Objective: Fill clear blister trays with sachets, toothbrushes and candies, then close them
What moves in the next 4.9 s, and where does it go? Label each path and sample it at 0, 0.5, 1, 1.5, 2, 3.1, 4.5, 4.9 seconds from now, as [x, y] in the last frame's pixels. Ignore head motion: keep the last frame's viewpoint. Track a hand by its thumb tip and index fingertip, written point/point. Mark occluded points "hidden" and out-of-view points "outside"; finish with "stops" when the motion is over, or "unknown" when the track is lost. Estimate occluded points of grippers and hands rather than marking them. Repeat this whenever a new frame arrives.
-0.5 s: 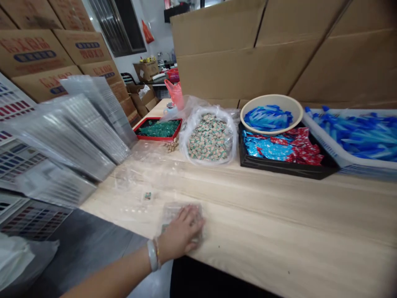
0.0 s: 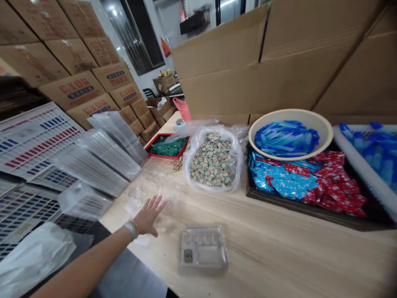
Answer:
nested clear trays with green candy: [203, 248] [203, 248] [208, 246] [206, 237] [215, 248] [228, 228] [226, 226] [228, 237]
clear blister tray with green candy: [155, 201] [183, 228] [340, 279] [338, 270] stops
left hand: [161, 234]/[168, 201] [182, 248]/[191, 209] [217, 283]/[225, 234] [209, 266]/[216, 236] [207, 278]/[226, 252] [228, 253]/[233, 230] [227, 252]/[231, 230] [232, 250]/[230, 228]

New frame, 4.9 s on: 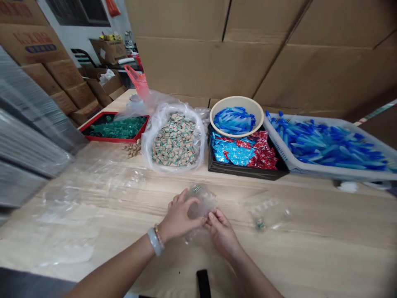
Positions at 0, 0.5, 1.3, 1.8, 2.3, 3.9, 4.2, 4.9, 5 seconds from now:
nested clear trays with green candy: [198, 211] [200, 217] [213, 223] [200, 209] [204, 211] hidden [193, 201] [274, 230] [276, 229]
clear blister tray with green candy: [267, 213] [267, 213] [267, 213] [267, 213] [269, 210] [325, 198] stops
clear blister tray: hidden hidden hidden [292, 292] [368, 292] [373, 247] [370, 252] [356, 241] [356, 241]
left hand: [203, 222]/[199, 203] [205, 225]/[200, 205] [210, 228]/[206, 209] [200, 217]/[196, 203] [272, 236]/[285, 227] unknown
right hand: [212, 215]/[210, 215] [212, 218]/[211, 217] [222, 225]/[221, 228] outside outside [337, 274]/[319, 266] [327, 246]/[326, 236] [311, 239]/[301, 236] [312, 240]/[303, 239]

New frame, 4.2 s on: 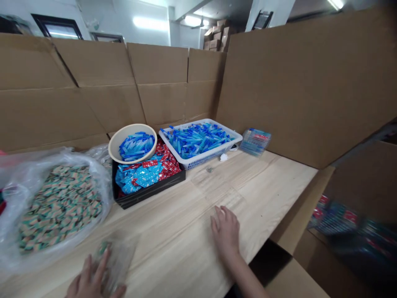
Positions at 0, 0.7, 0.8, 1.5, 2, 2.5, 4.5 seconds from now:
nested clear trays with green candy: [114, 263] [174, 236] [174, 235] [165, 233] [185, 232] [172, 246] hidden
clear blister tray: hidden hidden hidden [224, 250] [254, 221] [254, 221] hidden
left hand: [119, 271]/[110, 247] [175, 248]/[166, 214] [176, 250]/[168, 214] [170, 247]/[166, 214] [190, 249]/[182, 213] [176, 266]/[170, 221] outside
right hand: [211, 217]/[211, 208] [187, 227]/[186, 228] [187, 228]/[187, 230] [245, 249]/[246, 253] [223, 233]/[224, 230] [182, 243]/[183, 247] outside

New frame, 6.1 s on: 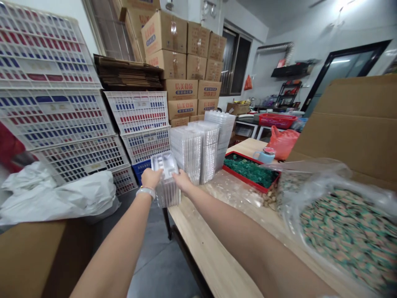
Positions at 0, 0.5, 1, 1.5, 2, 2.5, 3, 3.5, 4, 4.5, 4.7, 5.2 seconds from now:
stack of empty clear trays: [164, 166] [168, 168] [159, 164] [165, 161] outside hidden hidden hidden hidden hidden hidden hidden
left hand: [163, 171]/[158, 173] [164, 174]/[162, 174] [158, 168]/[159, 165] [165, 166]/[162, 159] outside/[317, 281] unknown
right hand: [172, 173]/[173, 172] [173, 180]/[176, 177] [170, 173]/[175, 166] [177, 172]/[185, 160] outside unknown

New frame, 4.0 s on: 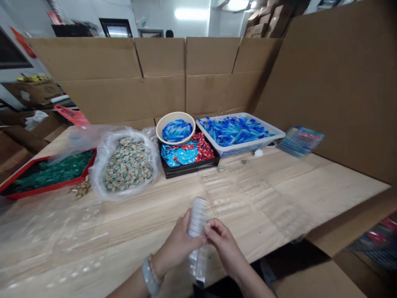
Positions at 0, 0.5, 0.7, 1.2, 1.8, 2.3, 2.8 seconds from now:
stack of empty clear trays: [198, 236] [179, 213] [179, 213] [183, 210] [179, 210] [183, 209] [194, 219]
clear blister tray: hidden [255, 255] [268, 265] [261, 232] [253, 224] [256, 219] [251, 215]
left hand: [202, 238]/[196, 209] [216, 236]/[211, 214] [246, 247]/[245, 242] [203, 216]/[195, 196] [201, 221]/[192, 196] [184, 222]/[180, 196] [205, 229]/[195, 204]
right hand: [211, 227]/[212, 232] [284, 258]/[284, 261] [293, 262]/[288, 255] [281, 235]/[286, 234] [253, 247]/[254, 225] [233, 221]/[235, 205] [205, 213]/[197, 200]

